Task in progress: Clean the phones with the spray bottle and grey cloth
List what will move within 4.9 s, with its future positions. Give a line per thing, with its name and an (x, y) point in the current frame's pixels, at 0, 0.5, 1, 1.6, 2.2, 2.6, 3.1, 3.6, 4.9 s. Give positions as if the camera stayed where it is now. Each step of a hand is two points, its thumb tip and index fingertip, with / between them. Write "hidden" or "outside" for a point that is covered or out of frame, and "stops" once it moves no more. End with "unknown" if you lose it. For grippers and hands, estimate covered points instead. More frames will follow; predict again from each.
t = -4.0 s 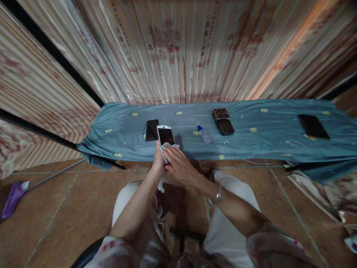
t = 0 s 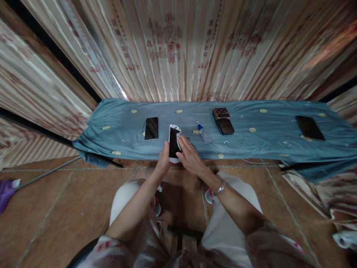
white smartphone: hidden (177, 142) (170, 140) (161, 137) (174, 144) (179, 148) (180, 152) hidden (170, 137)
grey cloth: (179, 140) (179, 138) (174, 147) (170, 148) (180, 143) (186, 137) (185, 135) (178, 142) (179, 154)
right hand: (176, 153)/(177, 137) (173, 158)/(174, 139) (165, 171)/(165, 150) (170, 167)/(171, 146) (181, 151)/(179, 138) (186, 142)/(184, 132) (184, 145)/(182, 131) (173, 161)/(169, 145) (179, 150)/(177, 143)

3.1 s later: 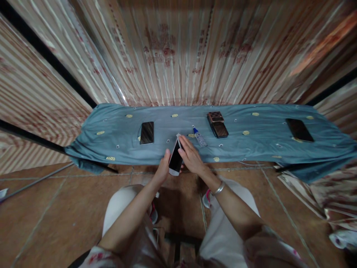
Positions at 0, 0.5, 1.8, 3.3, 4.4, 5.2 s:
white smartphone: (176, 156) hidden (166, 142) (212, 130) (221, 128) (221, 126)
grey cloth: (180, 139) (174, 146) (175, 158) (214, 150) (230, 146) (227, 146)
right hand: (179, 149)/(178, 135) (168, 166)/(165, 149) (175, 154)/(173, 147) (217, 136)/(216, 141) (230, 133)/(231, 139) (227, 135)/(228, 138)

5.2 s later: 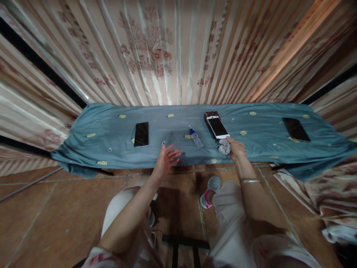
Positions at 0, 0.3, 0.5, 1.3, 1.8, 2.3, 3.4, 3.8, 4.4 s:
grey cloth: (224, 147) (223, 150) (213, 154) (178, 149) (169, 151) (162, 147) (161, 149) stops
small clear spray bottle with blue cap: (196, 138) (196, 138) (196, 138) (196, 137) (193, 137) (175, 150) (172, 154) (174, 154) (184, 146)
left hand: (163, 144)/(174, 146) (166, 144)/(176, 146) (178, 149)/(182, 150) (179, 149)/(178, 150) (168, 147)/(168, 148) (165, 146)/(165, 144) (165, 153)/(164, 148) (166, 156)/(166, 148) (165, 156)/(164, 147)
right hand: (224, 136)/(226, 139) (224, 138)/(225, 142) (215, 143)/(213, 147) (193, 136)/(193, 133) (187, 136)/(189, 138) (171, 149)/(170, 140) (169, 157)/(163, 143) (170, 154)/(166, 145) (179, 145)/(179, 133)

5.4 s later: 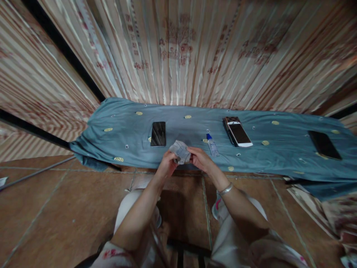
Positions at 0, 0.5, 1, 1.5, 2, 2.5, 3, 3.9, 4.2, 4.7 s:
black smartphone: (158, 134) (158, 134) (159, 133) (166, 139) (183, 146) (196, 156) (197, 157) (190, 155) (183, 151) (186, 151)
grey cloth: (181, 152) (188, 148) (192, 147) (191, 149) (198, 142) (206, 136) (206, 135) (185, 143) (177, 150) (179, 152)
left hand: (180, 157)/(182, 149) (166, 148)/(156, 135) (165, 142)/(154, 128) (167, 147)/(157, 137) (186, 161)/(174, 144) (202, 174)/(187, 147) (189, 155)/(191, 155) (182, 153)/(191, 150) (177, 152)/(183, 148) (180, 153)/(185, 153)
right hand: (185, 148)/(184, 151) (193, 144)/(190, 143) (197, 143)/(195, 143) (197, 145)/(194, 144) (205, 140)/(200, 138) (210, 137)/(207, 136) (208, 137)/(204, 136) (191, 152)/(185, 142) (183, 161)/(177, 148) (186, 162)/(176, 152)

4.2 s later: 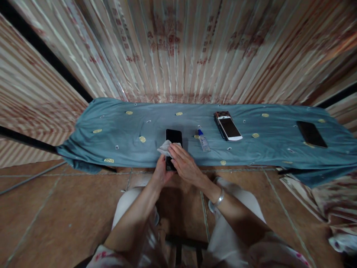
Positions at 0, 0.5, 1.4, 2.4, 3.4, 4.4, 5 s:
black smartphone: (174, 149) (176, 149) hidden (182, 153) (167, 143) (180, 152) (179, 151)
grey cloth: (166, 148) (168, 150) (181, 140) (191, 138) (178, 153) (185, 137) (174, 149)
right hand: (173, 159)/(166, 147) (176, 159)/(166, 151) (188, 149)/(179, 138) (192, 142)/(188, 137) (179, 157)/(174, 154) (188, 143)/(183, 137) (180, 156)/(170, 150)

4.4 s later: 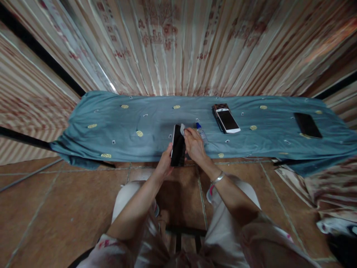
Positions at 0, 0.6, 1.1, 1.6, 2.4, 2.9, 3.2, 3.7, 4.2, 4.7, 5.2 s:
black smartphone: (178, 146) (176, 145) (177, 143) (178, 149) (177, 146) (178, 149) (181, 151) (180, 148) (178, 145) (168, 144) (161, 141)
grey cloth: (183, 130) (172, 142) (172, 146) (180, 132) (175, 136) (179, 131) (181, 131) (188, 129) (188, 136) (178, 145) (175, 159)
left hand: (173, 143)/(183, 143) (165, 140)/(180, 140) (164, 139)/(178, 142) (168, 141)/(185, 143) (168, 139)/(181, 139) (171, 141)/(182, 145) (175, 143)/(186, 153) (172, 142)/(184, 148) (167, 141)/(180, 142) (159, 138)/(172, 137) (147, 134)/(167, 133)
right hand: (186, 136)/(181, 130) (178, 150)/(167, 144) (177, 153)/(166, 147) (186, 141)/(178, 133) (182, 146)/(172, 135) (183, 143)/(175, 132) (187, 138)/(179, 128) (190, 133)/(185, 129) (187, 131)/(186, 139) (176, 143)/(175, 149) (172, 151)/(172, 157)

